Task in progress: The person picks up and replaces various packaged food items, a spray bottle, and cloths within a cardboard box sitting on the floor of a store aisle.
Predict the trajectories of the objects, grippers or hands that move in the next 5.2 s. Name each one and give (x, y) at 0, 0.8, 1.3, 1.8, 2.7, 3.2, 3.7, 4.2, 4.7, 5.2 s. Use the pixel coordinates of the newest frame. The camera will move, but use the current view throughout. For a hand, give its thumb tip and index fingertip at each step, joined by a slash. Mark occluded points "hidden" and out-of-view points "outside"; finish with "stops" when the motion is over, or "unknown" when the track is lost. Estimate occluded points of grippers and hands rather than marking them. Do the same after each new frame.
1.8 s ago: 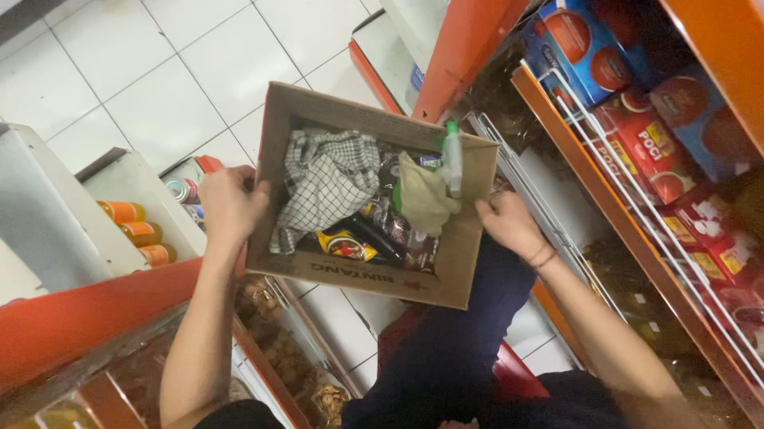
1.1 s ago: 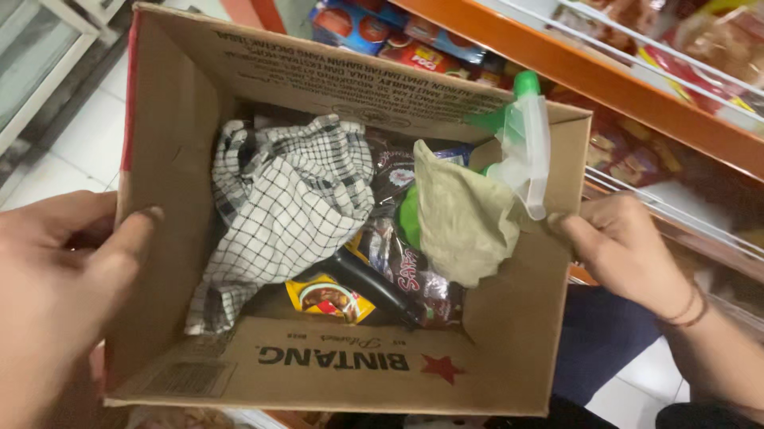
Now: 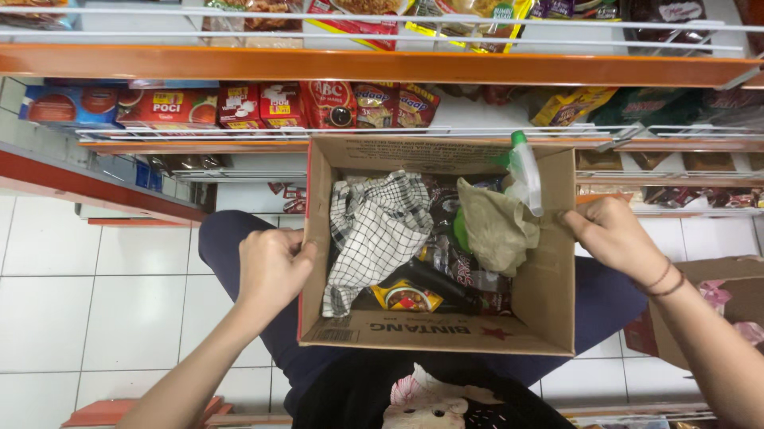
Bintang cardboard box: (438, 244) (443, 222) (433, 219) (455, 221) stops
green spray bottle: (507, 191) (507, 191) (507, 191) (507, 191) (481, 184) (621, 200) (679, 237) (618, 203) (621, 189) (611, 191)
beige cloth: (495, 226) (495, 226) (481, 193) (426, 194) (393, 194) stops
left hand: (311, 240)/(309, 247) (338, 216)/(326, 213) (475, 247)/(486, 238) (406, 213)/(418, 195) (478, 257)/(493, 200) (569, 280)/(616, 237) (629, 300)/(662, 248) (600, 286)/(617, 265) (590, 231)/(598, 207) (573, 210)/(578, 198)
right hand: (566, 213)/(588, 238) (553, 195)/(563, 212) (546, 192)/(557, 208) (505, 202)/(535, 157) (475, 256)/(452, 228) (577, 269)/(585, 250) (626, 284)/(652, 275) (589, 225)/(601, 210) (587, 212)/(602, 198) (589, 212)/(604, 203)

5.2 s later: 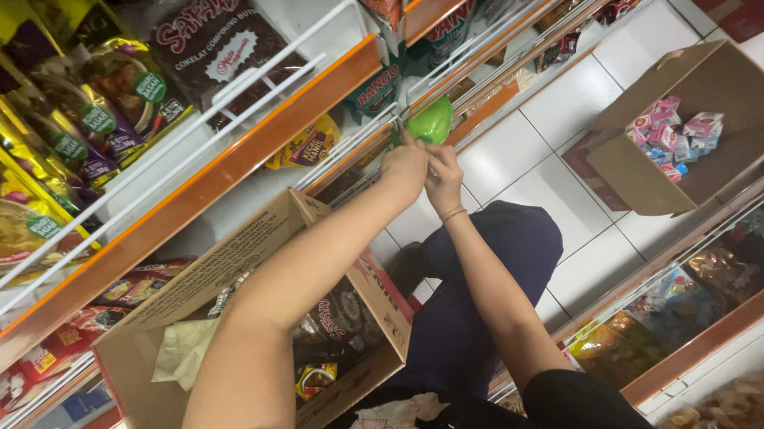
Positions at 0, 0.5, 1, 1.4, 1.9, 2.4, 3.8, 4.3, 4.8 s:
green spray bottle: (426, 125) (433, 124) (407, 123) (398, 121) stops
beige cloth: (185, 349) (185, 349) (185, 349) (185, 349) (185, 349) (185, 349) (106, 382) (124, 352) (114, 333)
brown chocolate sprinkles packet: hidden hidden hidden hidden (335, 300) (325, 293) (227, 322) (195, 370) (189, 362)
left hand: (415, 162)/(414, 145) (428, 173)/(427, 168) (412, 177)/(404, 157) (428, 189)/(421, 177) (336, 343)/(342, 288) (292, 355)/(313, 329) (83, 417)/(84, 339) (167, 386)/(66, 381) (165, 348)/(61, 354)
right hand: (419, 163)/(421, 149) (437, 150)/(419, 143) (405, 141)/(396, 131) (409, 145)/(396, 140) (385, 199)/(383, 176) (336, 281)/(324, 264) (217, 308)/(214, 291) (174, 323)/(159, 271) (175, 318)/(156, 288)

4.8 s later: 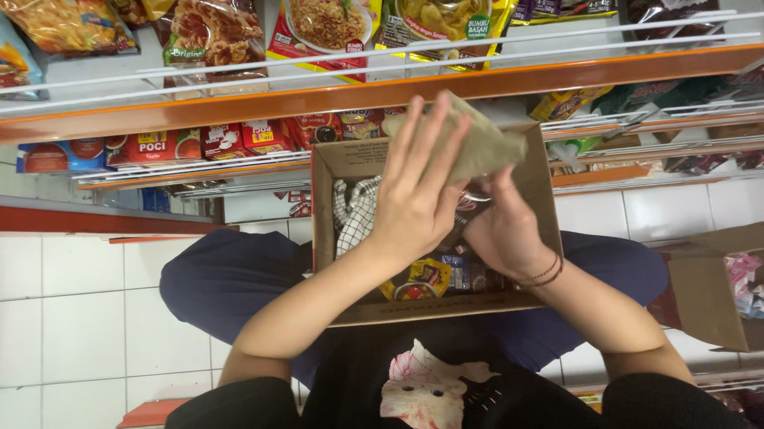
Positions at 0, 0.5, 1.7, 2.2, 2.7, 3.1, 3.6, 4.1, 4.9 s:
beige cloth: (477, 141) (435, 223) (425, 155) (474, 150) (465, 220) (437, 216) (431, 212) stops
checkered cloth: (356, 212) (356, 212) (356, 212) (356, 212) (356, 212) (356, 212) (364, 247) (411, 195) (451, 235)
brown chocolate sprinkles packet: (475, 200) (521, 146) (490, 172) (500, 195) (545, 181) (529, 204) (507, 211) (487, 214) (490, 200)
left hand: (465, 179)/(475, 127) (421, 236)/(452, 214) (422, 203)/(419, 151) (471, 178)/(496, 146) (449, 240)/(490, 243) (447, 205)/(461, 182) (369, 251)/(373, 225) (389, 236)/(375, 179) (458, 236)/(481, 216)
right hand: (507, 161)/(461, 135) (625, 128)/(588, 71) (559, 164)/(494, 136) (548, 185)/(494, 144) (620, 164)/(552, 133) (569, 185)/(538, 158) (545, 193)/(514, 176) (512, 197)/(482, 181) (502, 183)/(451, 177)

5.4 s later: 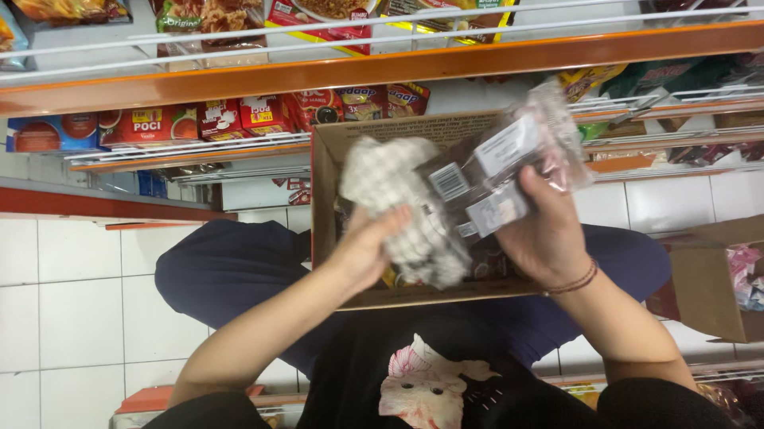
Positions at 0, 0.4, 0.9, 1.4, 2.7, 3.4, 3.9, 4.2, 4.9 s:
checkered cloth: (403, 209) (445, 220) (483, 207) (376, 222) (419, 218) stops
black barcode scanner: (459, 231) (459, 231) (459, 231) (459, 231) (468, 217) (515, 238) (505, 248) (493, 239) hidden
brown chocolate sprinkles packet: (501, 167) (489, 164) (531, 201) (535, 193) (545, 166) (624, 139) (609, 146) (613, 150) (589, 171)
left hand: (416, 210)/(415, 171) (444, 245)/(451, 204) (472, 215)/(508, 197) (378, 255)/(401, 222) (417, 243)/(429, 186) (486, 296)/(489, 235) (482, 302)/(484, 236) (474, 289)/(473, 229) (510, 241)/(529, 184)
right hand: (522, 171)/(512, 122) (530, 199)/(477, 136) (524, 187)/(474, 169) (583, 199)/(544, 142) (566, 208)/(584, 137) (585, 185)/(657, 121) (575, 187)/(637, 131) (578, 188)/(649, 132) (564, 219)/(590, 175)

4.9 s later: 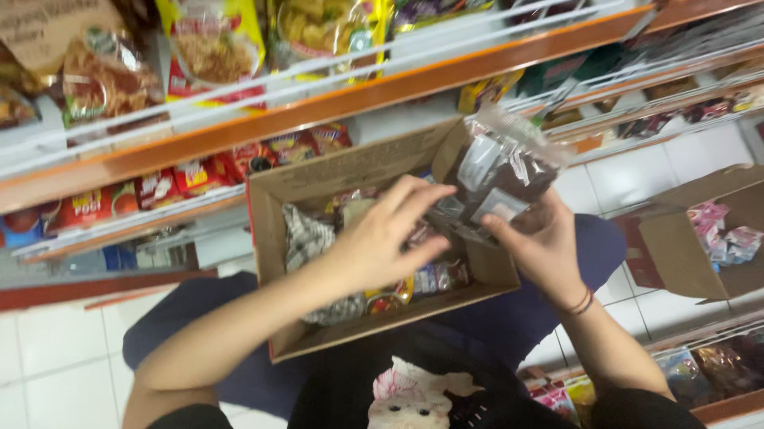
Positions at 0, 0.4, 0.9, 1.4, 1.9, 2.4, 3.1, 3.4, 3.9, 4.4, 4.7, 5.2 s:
beige cloth: (361, 212) (361, 212) (361, 212) (361, 212) (361, 212) (361, 212) (361, 212) (387, 214) (383, 218) (377, 227) (413, 203) (413, 203)
brown chocolate sprinkles packet: (499, 170) (521, 111) outside outside outside outside hidden hidden hidden hidden hidden hidden
brown chocolate sprinkles packet: hidden hidden hidden hidden hidden hidden hidden hidden hidden hidden (351, 225) (363, 209)
left hand: (436, 252)/(441, 195) (496, 173)/(500, 81) (542, 50)/outside (557, 10)/outside (563, 34)/outside (554, 55)/outside (356, 238)/(357, 234) (380, 215)/(371, 202) (375, 212)/(384, 201) (365, 216)/(366, 209) (345, 231)/(341, 212) (340, 173)/(341, 161)
right hand: (487, 220)/(502, 174) (516, 188)/(567, 125) (580, 54)/outside (597, 10)/outside (570, 5)/outside (578, 12)/outside (390, 198)/(387, 187) (393, 194)/(390, 186) (396, 201)/(389, 193) (398, 201)/(391, 192) (389, 206)/(384, 184) (404, 196)/(394, 182)

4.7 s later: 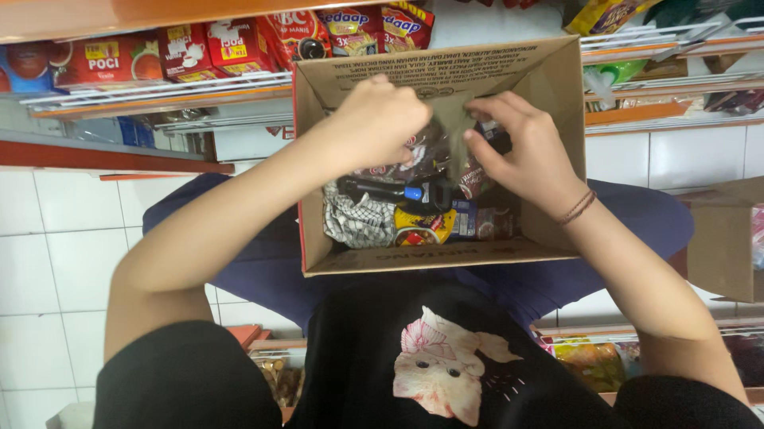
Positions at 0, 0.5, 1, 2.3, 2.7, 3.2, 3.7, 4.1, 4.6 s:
brown chocolate sprinkles packet: (412, 149) (443, 131) (469, 164) outside outside outside outside hidden hidden
left hand: (401, 155)/(401, 131) (435, 77)/(436, 62) (489, 124)/(490, 123) outside outside outside outside (425, 123)/(433, 107) (370, 195)/(374, 193)
right hand: (468, 136)/(469, 107) (487, 127)/(480, 107) (475, 195)/(463, 153) outside outside outside outside (583, 45)/(594, 21) (420, 150)/(407, 131)

